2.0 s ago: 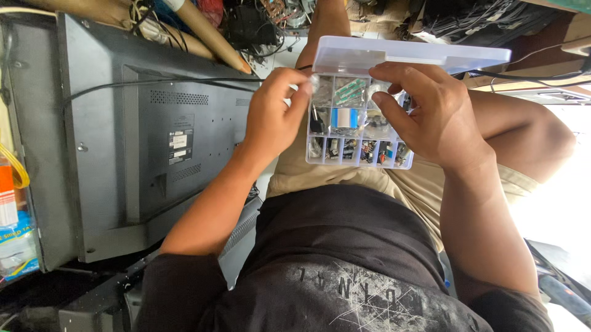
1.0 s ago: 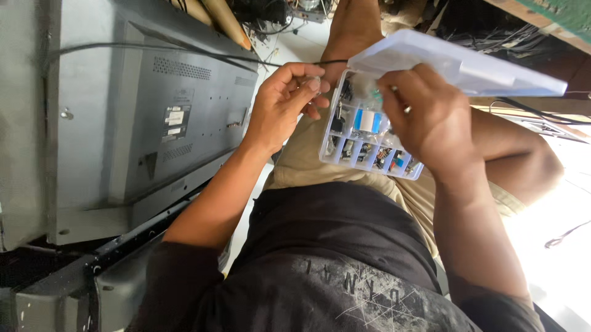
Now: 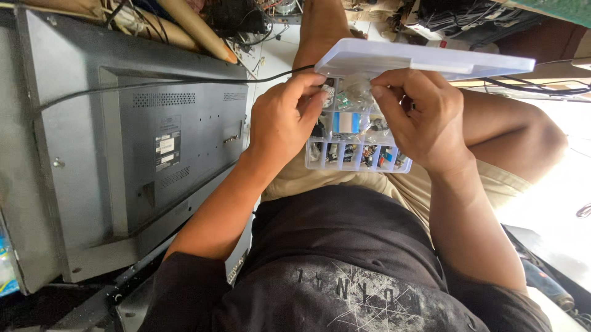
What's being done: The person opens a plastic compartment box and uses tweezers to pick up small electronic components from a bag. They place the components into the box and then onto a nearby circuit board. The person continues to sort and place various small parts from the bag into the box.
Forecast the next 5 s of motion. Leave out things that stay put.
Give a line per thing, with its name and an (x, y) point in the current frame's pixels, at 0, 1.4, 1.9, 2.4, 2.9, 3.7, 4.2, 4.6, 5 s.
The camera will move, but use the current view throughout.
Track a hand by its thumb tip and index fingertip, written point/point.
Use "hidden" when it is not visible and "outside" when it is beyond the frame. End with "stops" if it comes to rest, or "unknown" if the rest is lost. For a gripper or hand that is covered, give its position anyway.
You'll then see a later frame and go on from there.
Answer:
clear bag of green parts: (349, 95) hidden hidden (352, 106) (353, 99) (346, 96) (358, 103) (351, 103) (346, 96)
left hand: (322, 95)/(321, 81) (303, 128)/(315, 129) (314, 134)/(326, 136) (319, 125)/(323, 128) (334, 96)/(338, 67) (336, 101)/(342, 83) (341, 96)/(341, 94) (340, 91)/(346, 80) (334, 83)/(351, 70)
right hand: (379, 87)/(378, 84) (331, 99)/(332, 106) (337, 102)/(322, 101) (383, 105)/(342, 86) (370, 102)/(367, 96) (363, 99)/(372, 105) (363, 112)/(364, 95) (358, 108)/(363, 103) (357, 109)/(366, 106)

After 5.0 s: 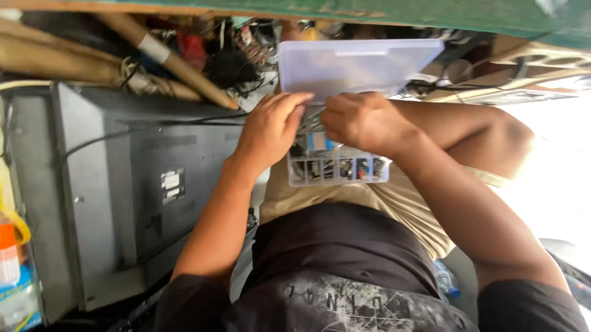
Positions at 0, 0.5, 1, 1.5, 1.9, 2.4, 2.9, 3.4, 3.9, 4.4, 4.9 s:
clear bag of green parts: (315, 118) (347, 112) (375, 108) hidden hidden hidden hidden hidden hidden hidden hidden
clear bag with a dark chip: hidden (314, 127) (318, 120) (314, 119) (311, 118) (302, 109) (299, 110) (297, 105) (300, 101) (286, 111) (288, 126)
clear bag of small black components: hidden hidden hidden hidden hidden hidden (321, 121) (355, 116) (405, 139) (372, 142) (321, 126)
left hand: (300, 107)/(312, 96) (300, 108)/(313, 100) (318, 145)/(316, 121) (314, 139)/(311, 128) (314, 120)/(309, 106) (297, 111)/(298, 99) (290, 113)/(292, 103) (288, 110)/(289, 99) (291, 109)/(293, 87) (276, 106)/(293, 89) (324, 139)/(324, 106)
right hand: (327, 128)/(333, 125) (361, 112)/(364, 108) (391, 110)/(393, 109) outside (382, 134)/(385, 134) (349, 114)/(346, 128) (333, 113)/(336, 118) (382, 117)/(392, 114) (412, 126)/(415, 121) (366, 144)/(360, 137) (337, 124)/(349, 108)

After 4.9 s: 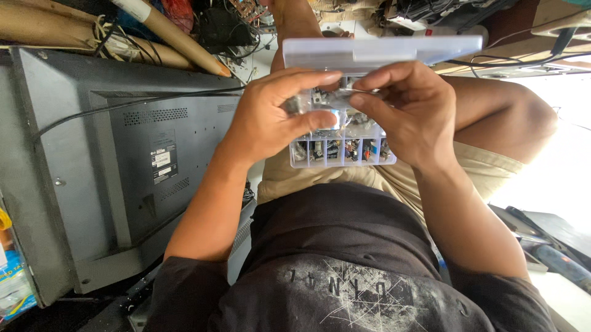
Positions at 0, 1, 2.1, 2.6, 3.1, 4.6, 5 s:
clear bag with a dark chip: (295, 103) hidden hidden (299, 144) hidden hidden hidden
clear bag of small black components: (332, 103) (314, 154) (332, 151) (345, 161) (345, 161) hidden hidden
black transistor with metal tab: hidden hidden hidden hidden (361, 141) (433, 201) (425, 185)
left hand: (337, 119)/(338, 80) (319, 152)/(318, 127) (325, 153)/(330, 131) (322, 137)/(325, 130) (352, 158)/(357, 146) (419, 195)/(437, 172) (415, 185)/(430, 165)
right hand: (349, 101)/(364, 83) (339, 91)/(351, 95) (340, 85)/(335, 80) (355, 98)/(345, 69) (366, 145)/(369, 146) (407, 206)/(435, 196) (432, 191)/(450, 153)

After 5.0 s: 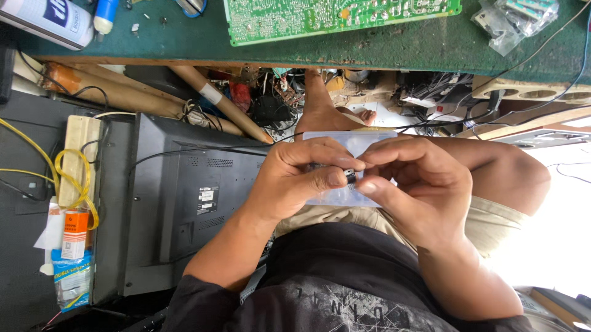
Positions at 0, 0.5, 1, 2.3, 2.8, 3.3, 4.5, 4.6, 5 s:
clear bag with a dark chip: hidden hidden (321, 152) hidden hidden (171, 19) hidden hidden hidden
black tweezers: hidden hidden hidden hidden (381, 168) (483, 168) (467, 188) (458, 182) (359, 147)
black transistor with metal tab: (350, 176) (339, 151) hidden (458, 34) stops
left hand: (347, 178)/(357, 166) (335, 155)/(335, 138) (342, 155)/(343, 124) (62, 40)/(69, 47) (316, 177)/(318, 171) (172, 5)/outside (302, 136)/(292, 112) (306, 118)/(297, 106) (309, 114)/(299, 115)
right hand: (362, 185)/(374, 161) (346, 178)/(360, 155) (406, 140)/(386, 133) (493, 104)/(498, 101) (380, 171)/(362, 165) (479, 159)/(464, 159) (459, 195)/(457, 180) (429, 178)/(447, 169) (345, 149)/(350, 141)

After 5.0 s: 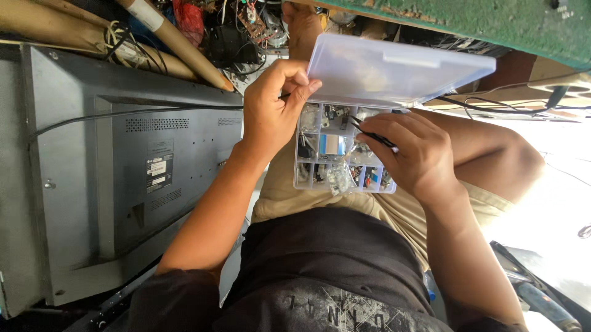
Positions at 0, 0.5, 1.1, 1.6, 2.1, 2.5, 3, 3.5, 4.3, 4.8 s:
black tweezers: (377, 136) (352, 122) (359, 120) (449, 208) (460, 238) (472, 273) (516, 289) (521, 294) (550, 295) (550, 281)
black transistor with metal tab: hidden hidden hidden (366, 195) (368, 207) (401, 216) (431, 234) (440, 237) (471, 248) (468, 234)
left hand: (315, 83)/(303, 85) (303, 85)/(305, 85) (309, 89)/(308, 84) (349, 227)/(358, 179) (362, 219)/(384, 164) (383, 223)/(388, 200) (418, 232)/(431, 218) (422, 228)/(435, 217) (460, 247)/(475, 235) (451, 232)/(463, 221)
right hand: (359, 136)/(366, 128) (334, 121)/(341, 113) (347, 118)/(348, 112) (426, 214)/(438, 194) (517, 238)/(480, 207) (410, 252)/(424, 232) (424, 255)/(459, 250) (437, 262)/(466, 253) (457, 271)/(485, 253) (465, 253)/(485, 240)

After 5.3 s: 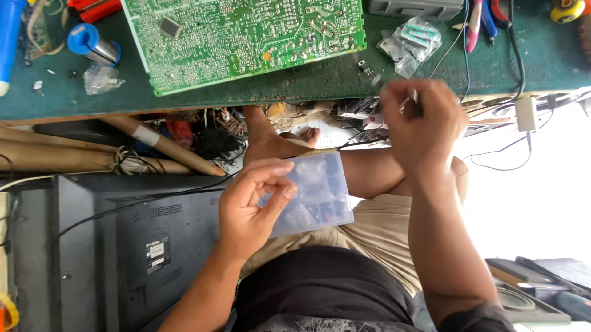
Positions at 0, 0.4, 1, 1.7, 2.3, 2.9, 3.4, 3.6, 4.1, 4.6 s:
clear plastic compartment box: (305, 195) (305, 195) (287, 188) (283, 188) (284, 190) (297, 190) stops
black tweezers: (414, 101) (400, 144) (382, 204) (288, 168) (302, 186) (341, 187) (368, 182) (334, 215) (349, 222) (360, 224)
black transistor with metal tab: hidden hidden hidden hidden (281, 190) (297, 199) (280, 208) (290, 210) (306, 216) (315, 217)
left hand: (294, 188)/(288, 167) (249, 229)/(273, 188) (247, 155)/(243, 145) (245, 147)/(242, 139) (250, 155)/(243, 147) (279, 221)/(276, 191) (275, 209)/(277, 194) (284, 213)/(286, 196) (296, 215)/(303, 199) (302, 214)/(311, 204)
right hand: (389, 91)/(398, 94) (439, 90)/(421, 87) (361, 208)/(372, 206) (285, 172)/(278, 168) (295, 183)/(292, 185) (338, 194)/(351, 179) (368, 178)/(357, 180) (299, 230)/(311, 209) (312, 233)/(324, 219) (318, 235)/(333, 221)

